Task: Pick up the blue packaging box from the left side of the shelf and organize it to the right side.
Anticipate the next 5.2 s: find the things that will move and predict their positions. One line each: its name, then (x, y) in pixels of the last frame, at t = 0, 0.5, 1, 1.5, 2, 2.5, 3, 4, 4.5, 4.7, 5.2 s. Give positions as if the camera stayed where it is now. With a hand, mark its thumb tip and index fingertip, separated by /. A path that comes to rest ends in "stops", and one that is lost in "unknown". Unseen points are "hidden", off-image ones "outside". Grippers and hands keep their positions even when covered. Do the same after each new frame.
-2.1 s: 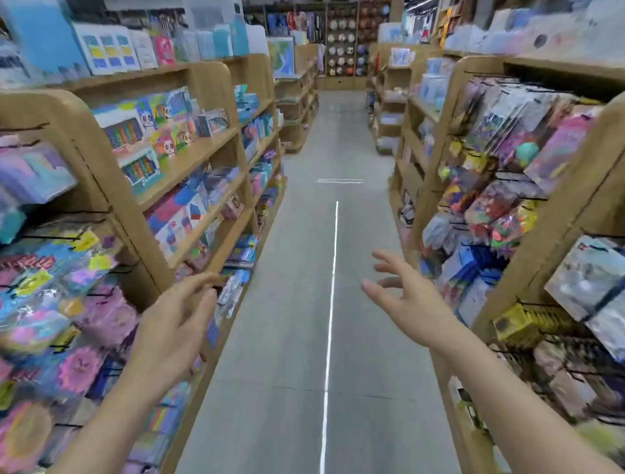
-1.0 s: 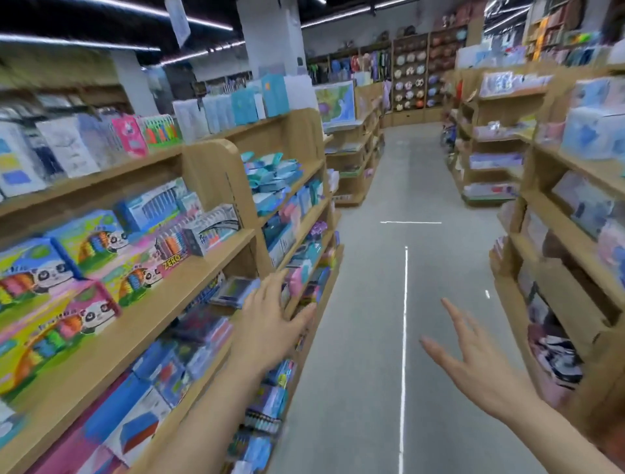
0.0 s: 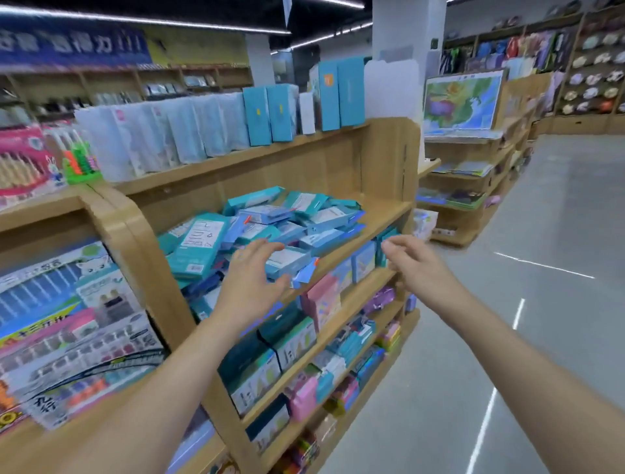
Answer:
teal geometry kit box with white front: (305, 202) (305, 202) (304, 199) (324, 169) (330, 172) (358, 185) (368, 162) (351, 171) (355, 167) stops
left hand: (288, 275)/(283, 245) (290, 214)/(276, 192) (267, 212)/(266, 200) (260, 217)/(262, 205) (331, 185)/(322, 190) (360, 194)/(355, 190) (373, 183)/(366, 165) (347, 179)/(344, 182) (350, 176)/(345, 183) (345, 180)/(347, 179) (356, 202)/(351, 192)
right hand: (382, 238)/(377, 244) (325, 194)/(327, 190) (309, 196)/(310, 191) (336, 180)/(329, 178) (364, 159)/(347, 171) (359, 193)/(351, 187) (372, 191)/(372, 156) (368, 194)/(365, 179) (363, 198)/(355, 190) (362, 196)/(353, 187) (358, 210)/(344, 195)

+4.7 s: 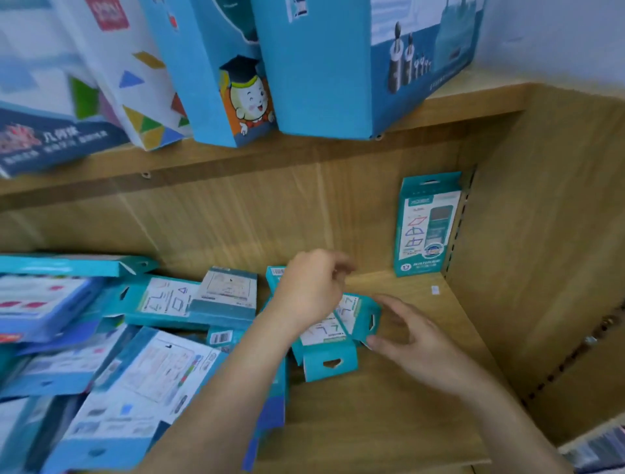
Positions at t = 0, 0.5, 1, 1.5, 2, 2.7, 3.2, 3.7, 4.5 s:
teal geometry kit box with white front: (322, 337) (310, 320) (173, 254) (137, 311) (137, 311) (137, 311) (165, 300) (184, 354) (202, 381)
teal geometry kit box with white front: (353, 315) (347, 312) (358, 298) (269, 327) (218, 323) (325, 315) (288, 336) (291, 379) (290, 361)
left hand: (337, 270)/(356, 263) (312, 358)/(326, 316) (80, 274)/(109, 271) (211, 429)/(214, 354) (161, 378)/(179, 356) (304, 341)/(290, 323) (136, 327)/(149, 280) (124, 345)/(152, 320) (150, 366)/(171, 334)
right hand: (364, 338)/(368, 290) (351, 354)/(343, 293) (347, 271)/(368, 242) (256, 274)/(281, 268) (225, 339)/(228, 290) (287, 397)/(351, 286) (249, 387)/(269, 336) (269, 356)/(256, 347) (273, 348)/(267, 324)

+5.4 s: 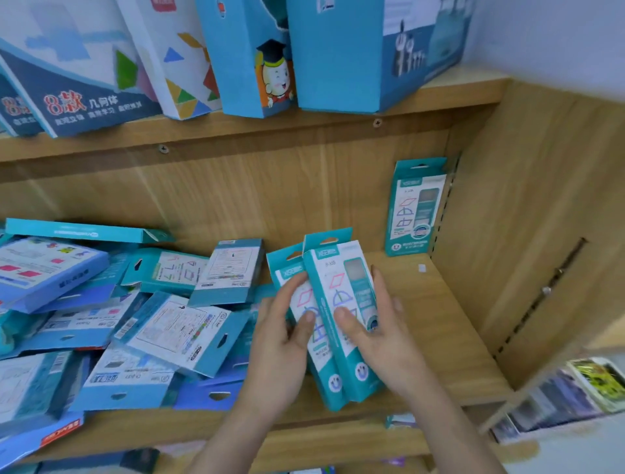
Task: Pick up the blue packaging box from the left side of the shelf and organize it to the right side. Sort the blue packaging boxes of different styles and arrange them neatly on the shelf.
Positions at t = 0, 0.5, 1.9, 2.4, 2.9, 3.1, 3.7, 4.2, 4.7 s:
teal geometry kit box with white front: (345, 311) (427, 252) (421, 202) stops
teal geometry kit box with white front: (305, 323) (341, 317) (412, 240) (419, 226) (425, 219) (423, 225) (428, 224) (440, 234) (432, 296)
blue box with cuboid frame drawings: (182, 333) (182, 333) (182, 333) (182, 333) (182, 333) (182, 333) (182, 333) (182, 333) (164, 329)
left hand: (316, 309)/(311, 271) (333, 317)/(312, 255) (393, 252)/(390, 226) (405, 235)/(398, 217) (408, 228)/(400, 222) (405, 238)/(401, 229) (387, 241)/(380, 211) (259, 310)/(277, 303) (240, 358)/(248, 318)
right hand: (331, 311)/(366, 263) (389, 276)/(433, 244) (407, 279)/(435, 233) (408, 264)/(431, 224) (417, 258)/(432, 213) (417, 266)/(436, 223) (422, 261)/(444, 218) (395, 262)/(421, 210) (406, 336)/(420, 319)

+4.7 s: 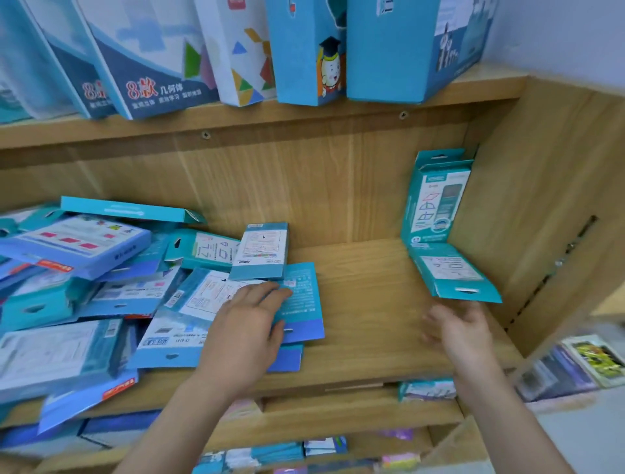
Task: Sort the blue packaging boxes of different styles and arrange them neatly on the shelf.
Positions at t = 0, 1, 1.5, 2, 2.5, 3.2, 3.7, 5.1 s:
teal geometry kit box with white front: (453, 273) (428, 277) (446, 273) (420, 257) (433, 246) (445, 240) (433, 246) (455, 212)
blue box with cuboid frame drawings: (215, 296) (277, 265) (346, 231) (370, 235) (372, 230) (389, 210) (392, 208) (390, 203)
left hand: (280, 325)/(286, 290) (225, 240)/(241, 230) (331, 204)/(343, 198) (360, 213)/(360, 187) (374, 247)/(367, 194) (385, 209)/(367, 188) (386, 220)/(388, 179) (446, 179)/(422, 172)
right hand: (429, 308)/(441, 293) (441, 285)/(430, 279) (476, 261)/(455, 269) (421, 229)/(436, 229) (400, 256)/(447, 181) (407, 264)/(485, 191) (402, 264)/(459, 217) (442, 235)/(464, 196)

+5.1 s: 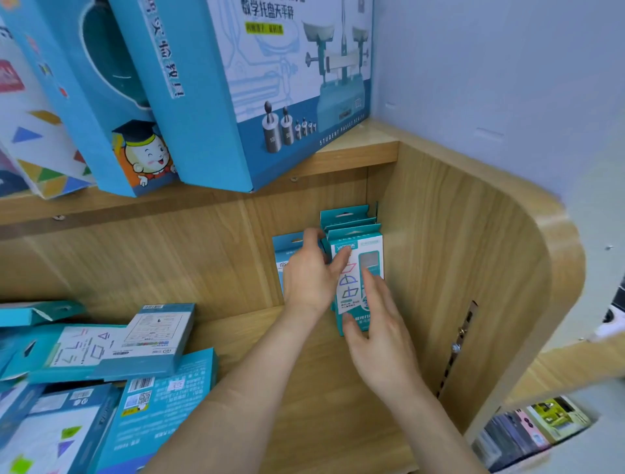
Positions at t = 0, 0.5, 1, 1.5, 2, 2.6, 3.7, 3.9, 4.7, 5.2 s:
purple-topped box with colorful shapes window: (161, 406) (161, 406) (161, 406) (147, 418) (171, 413) (254, 373) (214, 390) (157, 409) (111, 396) (119, 405)
blue box with cuboid frame drawings: (151, 339) (151, 339) (151, 339) (151, 339) (151, 339) (151, 339) outside (2, 465) outside (46, 471)
left hand: (347, 242)/(324, 235) (324, 268)/(323, 258) (180, 442)/(176, 399) outside/(143, 439) (118, 435)/(135, 406) (170, 412)/(167, 385) outside outside outside (86, 402)/(102, 391)
right hand: (345, 310)/(364, 262) (349, 297)/(360, 246) (231, 392)/(224, 361) (169, 441)/(136, 413) (207, 327)/(197, 354) (279, 357)/(280, 330) (245, 361)/(240, 346) (188, 384)/(190, 362) (153, 382)/(146, 358) (182, 380)/(166, 361)

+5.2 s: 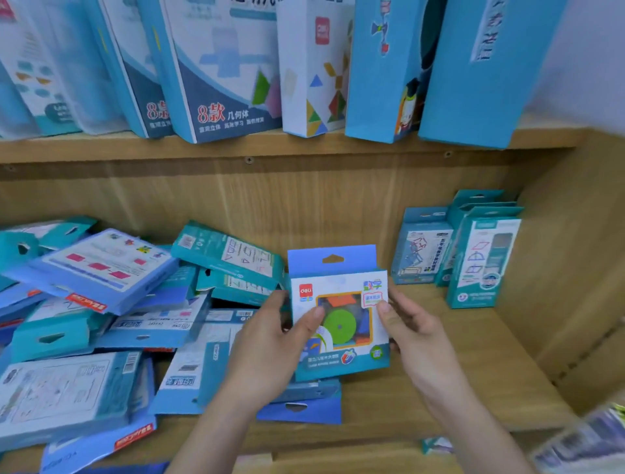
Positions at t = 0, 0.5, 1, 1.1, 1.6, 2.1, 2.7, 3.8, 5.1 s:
purple-topped box with colorful shapes window: (338, 313) (374, 294) (415, 305) (419, 306) (395, 283) (353, 255) (352, 252) stops
teal geometry kit box with white front: (229, 255) (229, 255) (365, 280) (360, 284) (323, 265) (250, 247) (272, 260) (478, 302) (506, 247)
left hand: (326, 302)/(310, 303) (357, 293)/(339, 293) (354, 297)/(361, 274) (350, 307)/(346, 266) (323, 288)/(316, 251) (267, 282)/(259, 269) (282, 290)/(284, 276) (453, 309)/(433, 311) (474, 268)/(456, 227)
right hand: (376, 305)/(368, 286) (346, 325)/(410, 257) (385, 334)/(433, 265) (386, 336)/(434, 268) (364, 309)/(411, 248) (324, 275)/(367, 233) (352, 276)/(374, 226) (479, 351)/(480, 308) (498, 243)/(510, 194)

